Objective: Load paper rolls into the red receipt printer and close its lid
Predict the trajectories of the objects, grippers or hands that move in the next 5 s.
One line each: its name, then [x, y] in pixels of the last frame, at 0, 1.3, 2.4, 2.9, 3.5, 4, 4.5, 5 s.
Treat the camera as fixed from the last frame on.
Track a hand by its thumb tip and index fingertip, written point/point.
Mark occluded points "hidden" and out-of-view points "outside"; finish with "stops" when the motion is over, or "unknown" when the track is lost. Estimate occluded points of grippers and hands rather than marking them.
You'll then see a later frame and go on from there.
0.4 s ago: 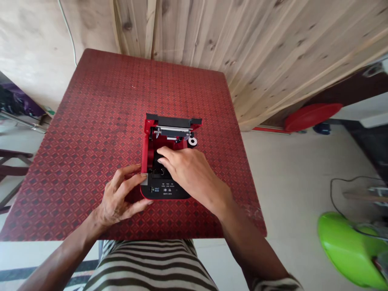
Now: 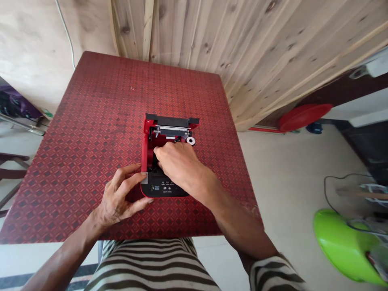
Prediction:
red and black receipt printer with hinged lid: [168, 158] [160, 162] [169, 160] [169, 161] [167, 160] [167, 158] [168, 162] [165, 164]
dark paper roll with white end: [158, 160] [195, 181] hidden hidden hidden hidden hidden hidden
dark paper roll with white end: [190, 141] [190, 141] [166, 157] [161, 158] [163, 156] [164, 158] hidden hidden
left hand: [149, 196]/[144, 174] [147, 192]/[142, 173] [151, 197]/[145, 176] [151, 197]/[147, 174] [151, 196]/[146, 175] [154, 137]/[137, 85] [160, 207]/[165, 162] [164, 208]/[165, 166]
right hand: [162, 157]/[160, 159] [198, 187]/[195, 174] [172, 161]/[164, 162] [167, 156]/[161, 161] [165, 179]/[160, 171] [173, 173]/[163, 170] [173, 184]/[165, 177] [183, 182]/[183, 169]

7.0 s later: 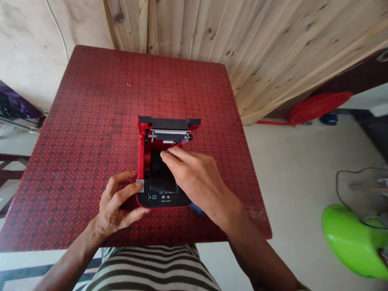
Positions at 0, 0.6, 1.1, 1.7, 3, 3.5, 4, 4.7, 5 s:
dark paper roll with white end: [198, 187] [198, 187] [198, 187] [198, 187] [158, 160] [154, 160] [160, 161] hidden hidden
dark paper roll with white end: [161, 160] [159, 162] [208, 146] [202, 149] stops
left hand: [147, 203]/[141, 184] [146, 205]/[139, 186] [146, 201]/[140, 184] [147, 201]/[139, 184] [146, 205]/[141, 183] [146, 206]/[141, 182] [129, 188]/[113, 138] [160, 225]/[161, 172] [164, 221]/[160, 173]
right hand: [170, 158]/[159, 157] [162, 165]/[157, 164] [202, 148]/[208, 143] [200, 157]/[206, 146] [165, 157]/[158, 160] [155, 179]/[143, 168] [166, 183]/[154, 181] [174, 197]/[161, 187] [170, 196]/[164, 186]

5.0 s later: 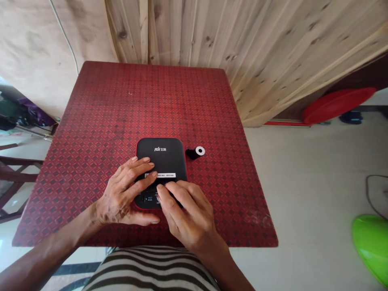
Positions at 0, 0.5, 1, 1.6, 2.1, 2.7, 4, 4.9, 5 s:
red and black receipt printer with hinged lid: [161, 172] [161, 174] [162, 174] [161, 173] [161, 164] [161, 165] [157, 164] [161, 164] [160, 164]
dark paper roll with white end: hidden hidden hidden hidden [158, 170] [153, 165] [192, 199] stops
dark paper roll with white end: [199, 152] [199, 152] [199, 152] [199, 152] [199, 152] [199, 152] [199, 152] [156, 162] [154, 164]
left hand: [158, 221]/[156, 176] [149, 213]/[137, 181] [142, 206]/[137, 190] [146, 207]/[136, 188] [145, 205]/[136, 188] [144, 204]/[136, 188] [143, 203]/[134, 186] [145, 207]/[137, 186] [144, 207]/[136, 186]
right hand: [165, 198]/[158, 188] [195, 204]/[193, 195] [191, 202]/[184, 193] [201, 202]/[189, 187] [182, 178]/[172, 174] [156, 160]/[152, 159] [199, 161]/[203, 147] [163, 165]/[159, 165] [162, 166]/[158, 168]

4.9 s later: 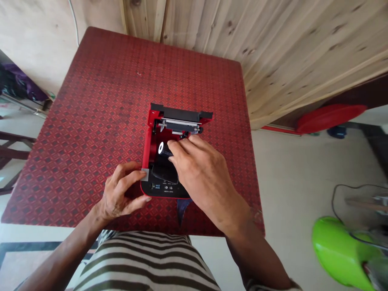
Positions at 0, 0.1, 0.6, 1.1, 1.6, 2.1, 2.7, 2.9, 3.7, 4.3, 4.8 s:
red and black receipt printer with hinged lid: [170, 153] [169, 153] [170, 154] [169, 154] [170, 157] [169, 159] [168, 161] [168, 163] [169, 163] [170, 162] [172, 156]
left hand: [149, 195]/[144, 173] [149, 194]/[143, 172] [149, 194]/[145, 173] [144, 199]/[141, 170] [173, 134]/[171, 94] [160, 208]/[170, 160] [159, 201]/[161, 164] [150, 193]/[146, 175] stops
right hand: [172, 154]/[168, 153] [171, 155]/[166, 156] [169, 150]/[164, 155] [157, 175]/[155, 176] [172, 177]/[162, 173] [170, 184]/[160, 180] [224, 162]/[217, 155] [218, 157]/[207, 158] [210, 157]/[201, 159] [219, 159]/[210, 158] [164, 149]/[160, 150]

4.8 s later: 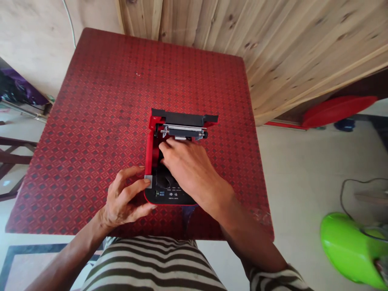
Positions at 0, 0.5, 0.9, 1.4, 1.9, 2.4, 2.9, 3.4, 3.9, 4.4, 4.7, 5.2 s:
dark paper roll with white end: [203, 195] [203, 195] [203, 195] [203, 195] [218, 193] [167, 157] [167, 155] [166, 157] [169, 160] hidden hidden hidden
dark paper roll with white end: [164, 155] [202, 160] [203, 143] [201, 147] stops
left hand: [154, 201]/[148, 181] [153, 200]/[147, 181] [155, 198]/[148, 180] [155, 198]/[148, 180] [155, 199]/[147, 180] [155, 201]/[148, 180] [155, 201]/[148, 180] [153, 202]/[148, 180] [169, 122]/[165, 89] [163, 210]/[172, 163] [165, 222]/[170, 164] [164, 215]/[172, 165]
right hand: [167, 152]/[162, 154] [194, 164]/[194, 153] [198, 147]/[200, 141] [211, 170]/[210, 160] [209, 199]/[207, 180] [172, 159]/[165, 156] [169, 155]/[165, 155] [163, 185]/[160, 177] [178, 185]/[166, 177] [176, 188]/[166, 183] [174, 187]/[168, 181] [181, 189]/[179, 176]

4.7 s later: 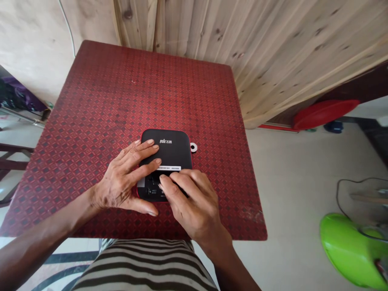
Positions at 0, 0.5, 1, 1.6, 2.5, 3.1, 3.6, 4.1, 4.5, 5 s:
dark paper roll with white end: hidden hidden hidden hidden [158, 158] [182, 164] [198, 182] stops
dark paper roll with white end: [193, 148] [193, 148] [193, 148] [193, 148] [193, 148] [193, 148] [193, 148] [193, 148] [193, 148] [267, 174]
left hand: [157, 218]/[162, 163] [157, 213]/[163, 164] [147, 200]/[142, 182] [150, 199]/[141, 181] [149, 200]/[141, 179] [149, 199]/[141, 179] [150, 197]/[142, 178] stops
right hand: [166, 184]/[160, 179] [172, 187]/[169, 173] [191, 200]/[189, 185] [183, 198]/[183, 179] [160, 152]/[155, 156] [178, 169]/[172, 159] [193, 187]/[193, 177] [195, 187]/[195, 177] [201, 158]/[202, 145] [277, 185]/[241, 164]

